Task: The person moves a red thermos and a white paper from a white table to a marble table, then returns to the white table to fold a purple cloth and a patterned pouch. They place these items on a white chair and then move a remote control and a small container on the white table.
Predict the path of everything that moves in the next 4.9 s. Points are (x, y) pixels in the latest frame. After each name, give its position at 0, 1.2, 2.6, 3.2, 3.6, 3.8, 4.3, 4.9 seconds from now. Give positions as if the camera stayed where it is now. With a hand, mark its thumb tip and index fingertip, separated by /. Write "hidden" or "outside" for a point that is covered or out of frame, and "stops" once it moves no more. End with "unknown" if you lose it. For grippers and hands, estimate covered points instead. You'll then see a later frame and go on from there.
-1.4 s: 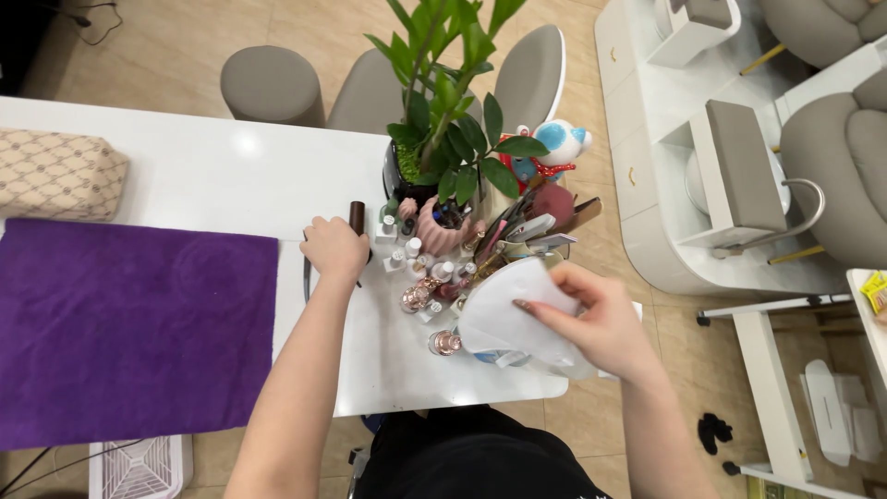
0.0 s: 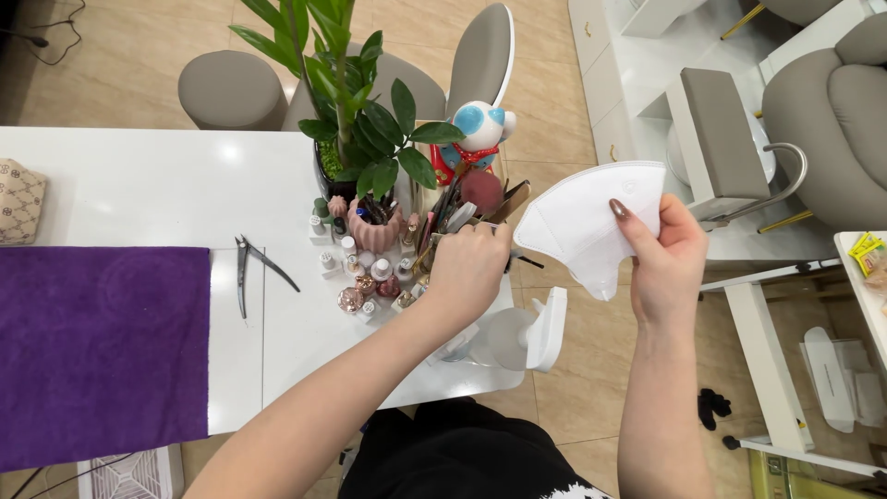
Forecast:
white folded paper mask: (593, 222) (552, 223) (537, 227) (571, 231) (570, 237) (564, 238) (545, 238) (527, 253)
dark makeup brush: (513, 255) (482, 262) stops
metal nail nippers: (252, 261) (252, 261) (256, 264) (439, 234) (449, 225) (443, 231) hidden hidden
left hand: (485, 259)/(491, 251) (250, 278)/(232, 276) (261, 272)/(248, 266) (424, 268)/(422, 251) (438, 258)/(442, 247) (439, 257)/(439, 249) (434, 270)/(432, 264) (494, 284)/(489, 284)
right hand: (615, 205)/(628, 208) (568, 201)/(583, 204) (553, 207)/(568, 209) (591, 210)/(603, 211) (592, 219)/(604, 220) (586, 220)/(598, 221) (565, 220)/(578, 221) (542, 237)/(553, 238)

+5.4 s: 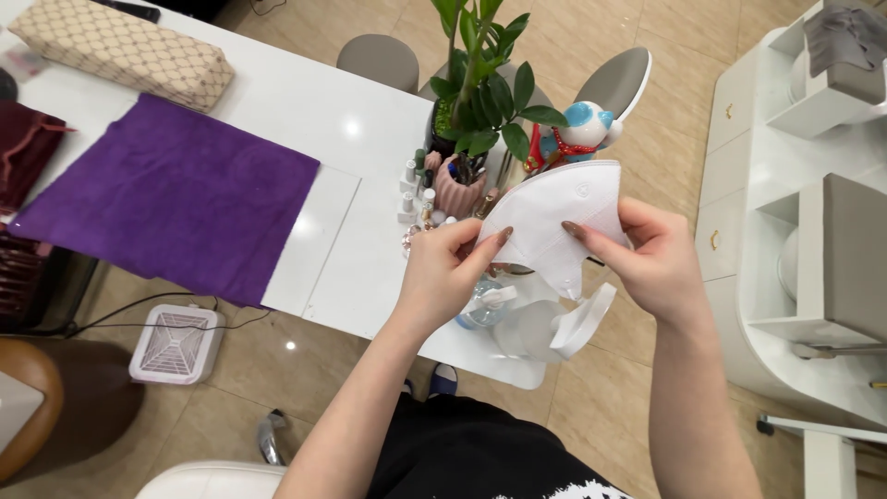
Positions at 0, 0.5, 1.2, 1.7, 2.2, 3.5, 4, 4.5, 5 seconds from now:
white folded paper mask: (554, 222) (560, 276) outside outside outside outside outside outside outside
left hand: (499, 239)/(485, 263) (510, 271)/(504, 288) outside outside outside outside outside outside outside
right hand: (567, 229)/(580, 230) (577, 283)/(591, 298) outside outside outside outside outside outside outside

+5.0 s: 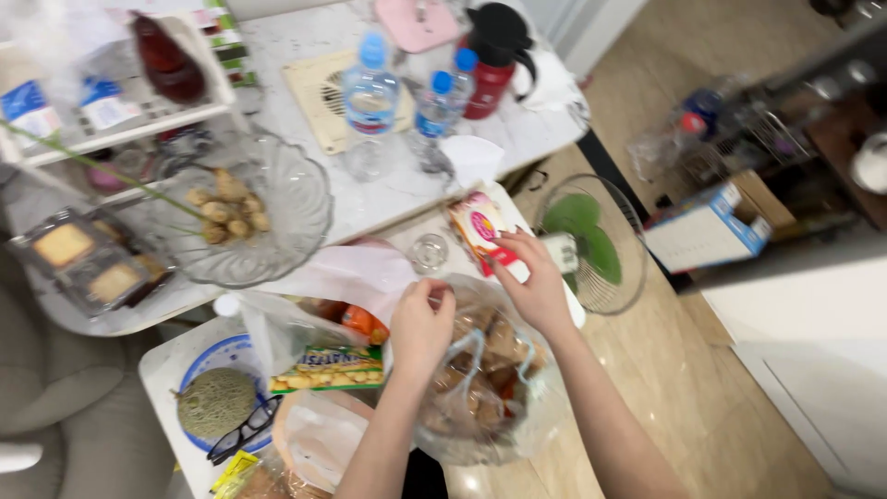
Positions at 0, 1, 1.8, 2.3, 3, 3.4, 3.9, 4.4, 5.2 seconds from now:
left hand: (447, 293)/(447, 291) outside outside outside outside outside outside unknown
right hand: (494, 264)/(493, 241) outside outside outside outside outside unknown

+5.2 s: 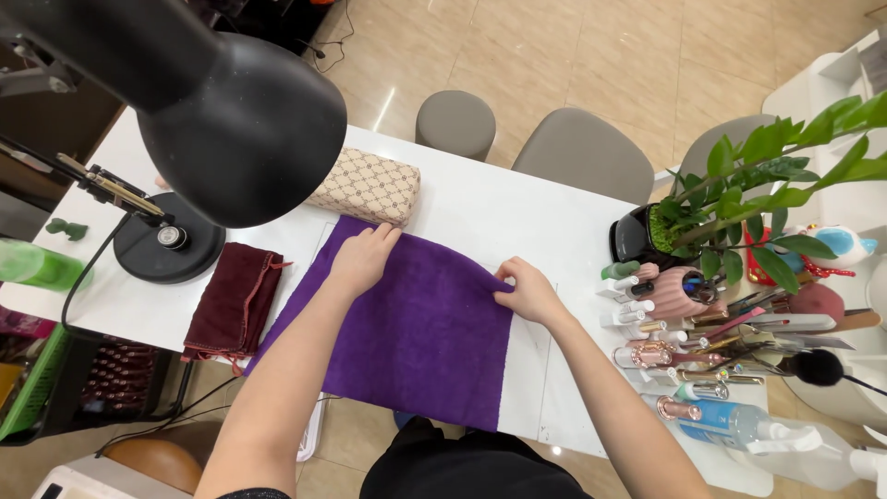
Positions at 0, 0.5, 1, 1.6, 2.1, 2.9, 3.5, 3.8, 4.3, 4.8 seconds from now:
purple cloth: (409, 326) (428, 336) (436, 311) (436, 288) (435, 296) (440, 297) (424, 289) (431, 297) (422, 303) (423, 294)
left hand: (376, 251)/(395, 235) (389, 259)/(388, 242) (353, 224)/(347, 214) (363, 297)/(369, 296) (376, 306)/(366, 293) (377, 276)/(369, 279) (422, 288)/(407, 273) (422, 290)/(434, 263) (402, 271)/(397, 259) (424, 290)/(409, 259)
right hand: (497, 299)/(500, 286) (516, 292)/(514, 278) (536, 224)/(539, 210) (542, 263)/(538, 250) (531, 284)/(517, 266) (500, 257)/(503, 258) (423, 335)/(406, 314) (461, 284)/(452, 212) (426, 265)/(430, 256) (429, 277)/(427, 246)

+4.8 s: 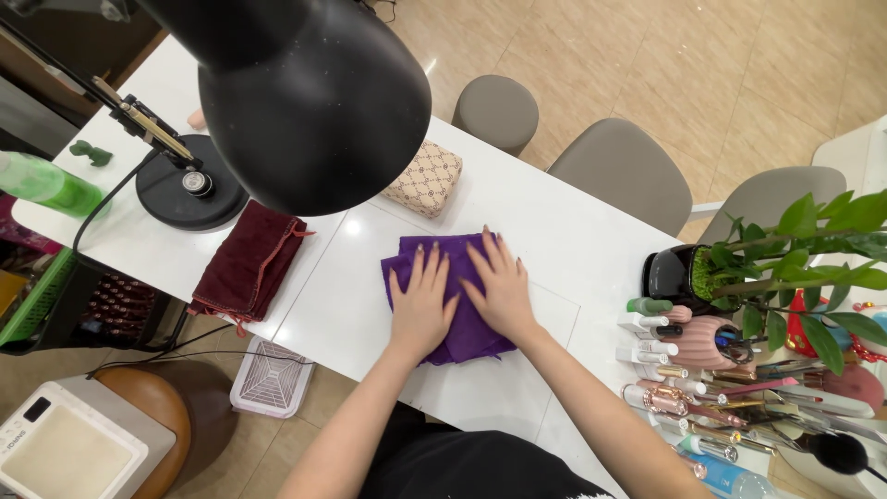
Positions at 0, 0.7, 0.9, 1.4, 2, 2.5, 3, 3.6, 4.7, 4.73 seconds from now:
purple cloth: (455, 298) (451, 299) (451, 299) (451, 299) (455, 298) (453, 297) (451, 302) (448, 323) outside outside
beige patterned pouch: (427, 179) (423, 201) (422, 206) (484, 186) (533, 229) (536, 222) (535, 257) (541, 307) outside outside
left hand: (457, 294)/(447, 258) (456, 301)/(446, 262) (455, 300)/(446, 262) (456, 299)/(446, 260) (457, 288)/(444, 258) (462, 269)/(448, 236) (458, 276)/(446, 259) (441, 292)/(423, 287) outside outside
right hand: (464, 281)/(467, 248) (393, 207)/(415, 146) (411, 206)/(425, 153) (510, 246)/(542, 184) (521, 290)/(582, 257) (509, 275)/(571, 227) (516, 300)/(580, 268) (521, 347)/(585, 310) outside outside

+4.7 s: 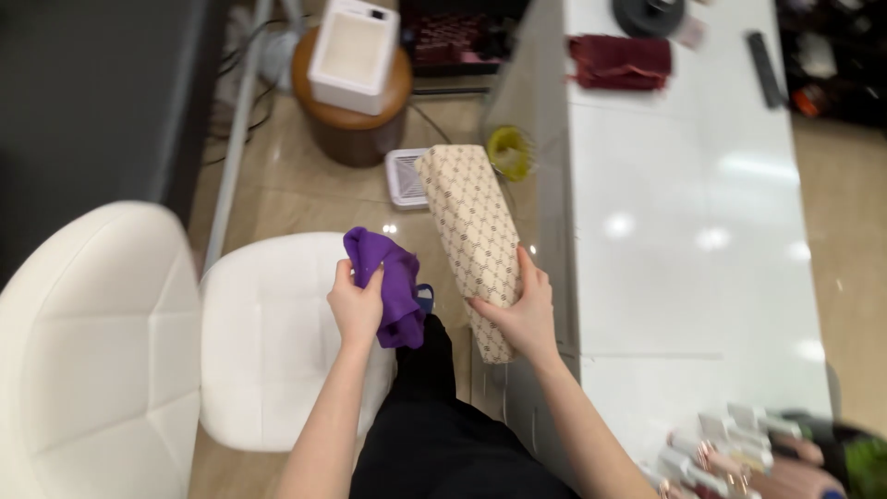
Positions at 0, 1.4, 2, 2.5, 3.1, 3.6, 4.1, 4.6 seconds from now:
purple cloth: (387, 286) (267, 379) (274, 384) hidden hidden hidden hidden hidden
beige patterned pouch: (473, 248) (296, 307) (318, 308) hidden hidden hidden hidden hidden
left hand: (380, 269)/(367, 266) (290, 367)/(257, 359) (358, 281)/(342, 269) (575, 157)/(573, 152) (686, 85)/(690, 44) (686, 96)/(697, 39) (679, 80)/(694, 37) (688, 67)/(700, 33)
right hand: (466, 303)/(523, 245) (312, 366)/(330, 295) (453, 272)/(450, 249) (680, 222)/(680, 209) (770, 180)/(765, 177) (805, 168)/(809, 164) (825, 83)/(836, 81) (797, 95)/(798, 98)

